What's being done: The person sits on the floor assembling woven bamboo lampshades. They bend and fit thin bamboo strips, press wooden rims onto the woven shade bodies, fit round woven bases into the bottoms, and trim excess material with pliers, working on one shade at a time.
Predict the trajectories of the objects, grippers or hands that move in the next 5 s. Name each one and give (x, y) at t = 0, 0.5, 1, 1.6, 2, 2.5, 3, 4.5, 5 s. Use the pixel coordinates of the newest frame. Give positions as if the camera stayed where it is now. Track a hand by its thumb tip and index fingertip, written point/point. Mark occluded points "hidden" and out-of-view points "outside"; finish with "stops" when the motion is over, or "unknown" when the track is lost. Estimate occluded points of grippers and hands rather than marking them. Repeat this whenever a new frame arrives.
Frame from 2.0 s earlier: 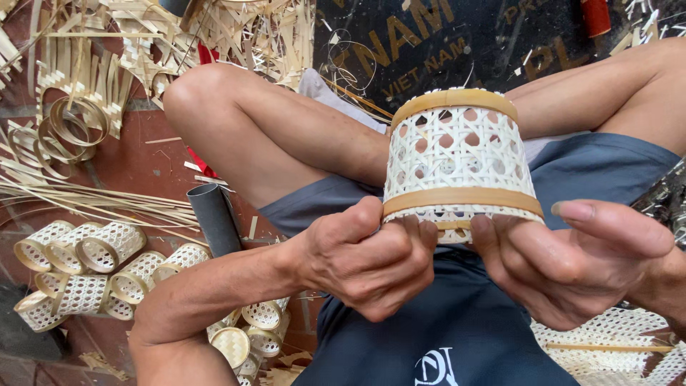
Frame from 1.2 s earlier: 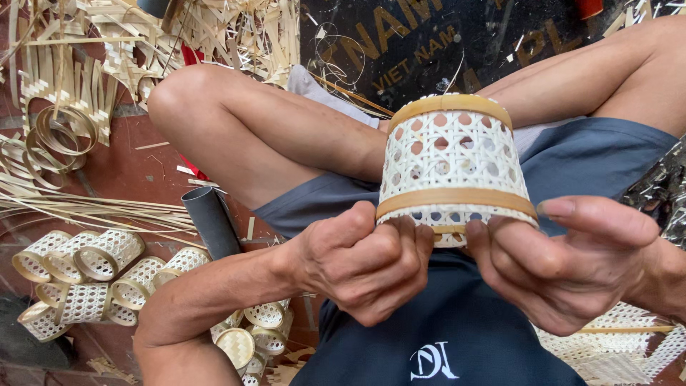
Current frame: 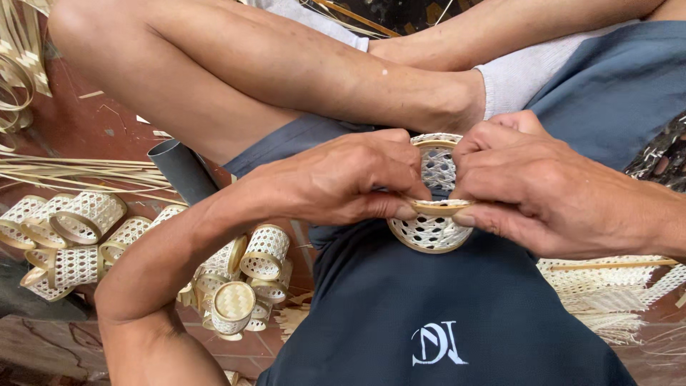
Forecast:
white woven cylindrical lampshade: (433, 195) (435, 204) (452, 225) (457, 178) (445, 58) outside outside outside outside
bamboo rim ring: (431, 234) (435, 242) (441, 272) (451, 232) outside hidden hidden hidden hidden
left hand: (410, 224)/(428, 208) (408, 222)/(431, 209) (424, 211)/(445, 203) (411, 228)/(412, 206) (439, 153)/(453, 121) outside outside outside outside
right hand: (465, 230)/(461, 211) (469, 232)/(477, 223) (518, 218)/(496, 207) (523, 236)/(499, 182) (508, 94)/(532, 44) outside outside outside outside

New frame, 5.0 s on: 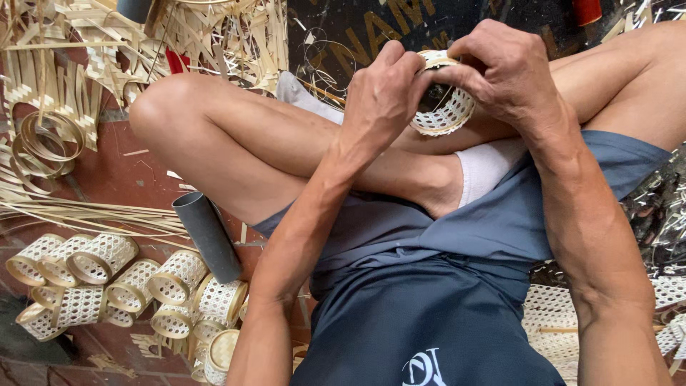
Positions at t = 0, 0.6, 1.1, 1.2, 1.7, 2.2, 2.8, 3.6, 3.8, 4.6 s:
white woven cylindrical lampshade: (441, 94) (433, 79) (404, 36) (400, 38) (408, 54) (411, 44) (416, 50) (412, 56) stops
round woven bamboo base: hidden hidden hidden hidden (463, 3) (411, 40) (416, 47) (412, 52) stops
left hand: (430, 73)/(418, 68) (417, 113)/(402, 44) (368, 67)/(369, 4) (361, 70)/(355, 14) (376, 62)/(379, 37) (378, 49)/(383, 28) (399, 68)/(385, 23) (398, 71)/(380, 21) (397, 75)/(380, 29) (389, 66)/(380, 28)
right hand: (445, 59)/(457, 51) (446, 104)/(462, 50) unknown

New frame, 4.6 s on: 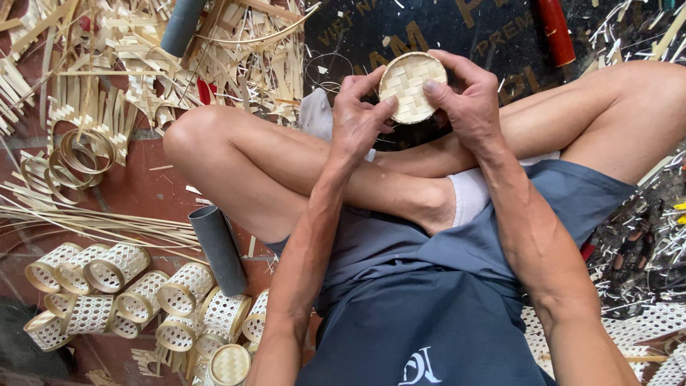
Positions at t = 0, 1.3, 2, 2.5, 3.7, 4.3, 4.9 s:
white woven cylindrical lampshade: (413, 90) (416, 121) (419, 116) (419, 115) (429, 115) (427, 120) (417, 143)
round woven bamboo base: (413, 88) (417, 122) (420, 118) (420, 117) (428, 118) (426, 124) (450, 144)
left hand: (393, 100)/(386, 69) (413, 103)/(406, 77) (414, 98)/(404, 73) (412, 98)/(403, 71) (394, 103)/(400, 91) (398, 99)/(404, 80) (390, 141)/(398, 139)
right hand: (426, 86)/(432, 55) (419, 103)/(420, 79) (420, 95)/(417, 68) (420, 97)/(417, 71) (453, 110)/(463, 106) (462, 120)/(466, 104) (454, 119)/(447, 98)

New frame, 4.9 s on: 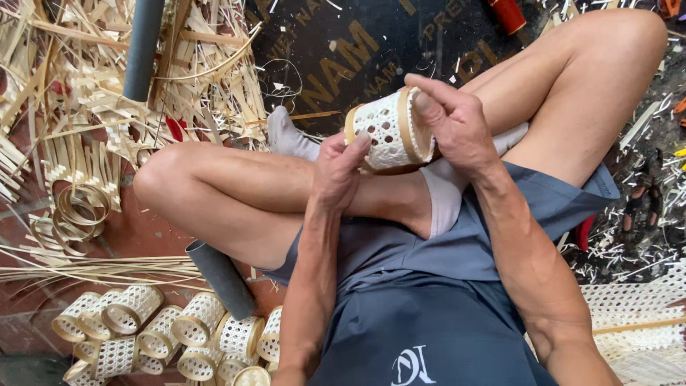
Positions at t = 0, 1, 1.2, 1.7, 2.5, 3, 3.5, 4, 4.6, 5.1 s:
white woven cylindrical lampshade: (390, 131) (374, 128) (383, 128) (386, 136) (383, 77) (376, 72) (376, 75) (358, 62) (302, 54) (275, 26)
round woven bamboo base: (422, 125) (396, 115) (403, 118) (407, 136) (412, 83) (416, 46) stops
bamboo rim ring: (353, 133) (344, 160) (350, 157) (348, 138) (356, 107) (360, 86) (360, 86) (352, 64) (352, 64) (338, 59)
left hand: (364, 134)/(373, 131) (338, 140)/(355, 105) (352, 143)/(369, 111) (357, 134)/(373, 114) (346, 42)/(366, 40) (342, 39)/(350, 73) (342, 30)/(355, 66) (337, 54)/(321, 32) (262, 50)/(254, 33) (239, 44)/(240, 26)
right hand: (418, 99)/(410, 79) (406, 109)/(412, 75) (414, 111)/(412, 83) (431, 119)/(441, 115) (373, 46)/(383, 37) (373, 36)/(371, 28) (373, 25)/(368, 23) (367, 29)/(371, 31) (389, 24)/(394, 16) (329, 52)/(304, 43)

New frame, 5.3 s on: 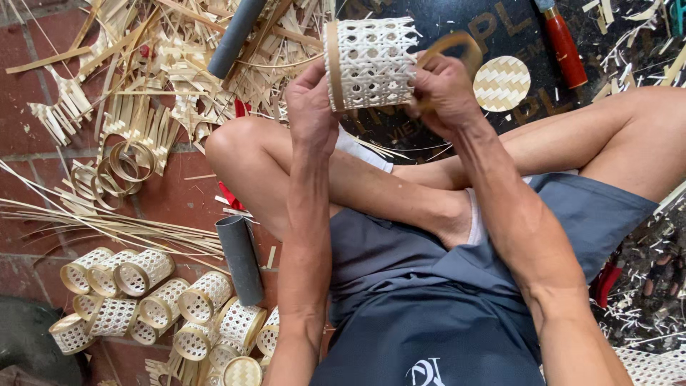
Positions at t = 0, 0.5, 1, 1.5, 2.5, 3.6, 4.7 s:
white woven cylindrical lampshade: (370, 63) (411, 102) (425, 103) (440, 108) (443, 113) (442, 119) (443, 128)
round woven bamboo base: (502, 84) (498, 87) (460, 108) (436, 110) (443, 114) (445, 119) (449, 123)
left hand: (333, 67)/(338, 53) (390, 93)/(383, 78) (404, 99)/(407, 86) (413, 103)/(416, 91) (428, 134)/(413, 96) (427, 132)/(416, 97) (424, 148)/(420, 105)
right hand: (409, 59)/(403, 59) (497, 93)/(526, 65) (494, 97)/(497, 88) (461, 111)/(471, 102) (459, 111)/(467, 96) (440, 130)/(470, 88) (432, 127)/(465, 99)

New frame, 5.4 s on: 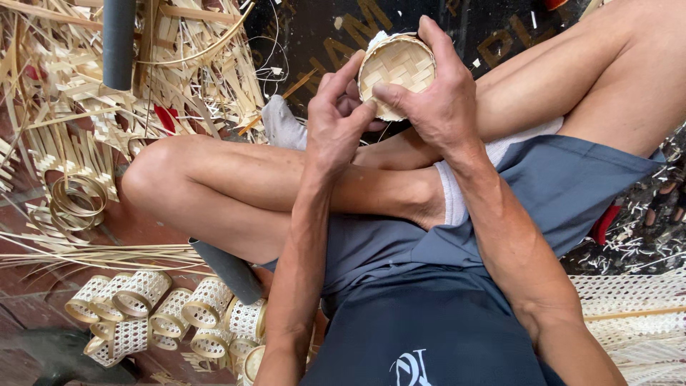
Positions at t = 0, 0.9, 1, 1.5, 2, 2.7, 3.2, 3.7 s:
white woven cylindrical lampshade: (397, 75) (393, 78) (390, 78) (385, 73) (403, 109) (444, 92) (447, 86) (440, 86)
round woven bamboo base: (397, 77) (392, 80) (390, 81) (379, 91) (421, 147) hidden hidden (449, 128)
left hand: (374, 103)/(362, 54) (363, 100)/(361, 54) (362, 103)/(359, 55) (357, 113)/(348, 74) (387, 152)/(387, 138) (425, 134)/(428, 123) (435, 130)/(433, 119) (427, 115)/(416, 101)
right hand: (379, 86)/(423, 25) (374, 87)/(417, 35) (375, 85)/(417, 34) (379, 96)/(419, 37) (428, 150)/(450, 114) (460, 137)/(473, 121) (458, 135)/(473, 116) (462, 108)/(480, 92)

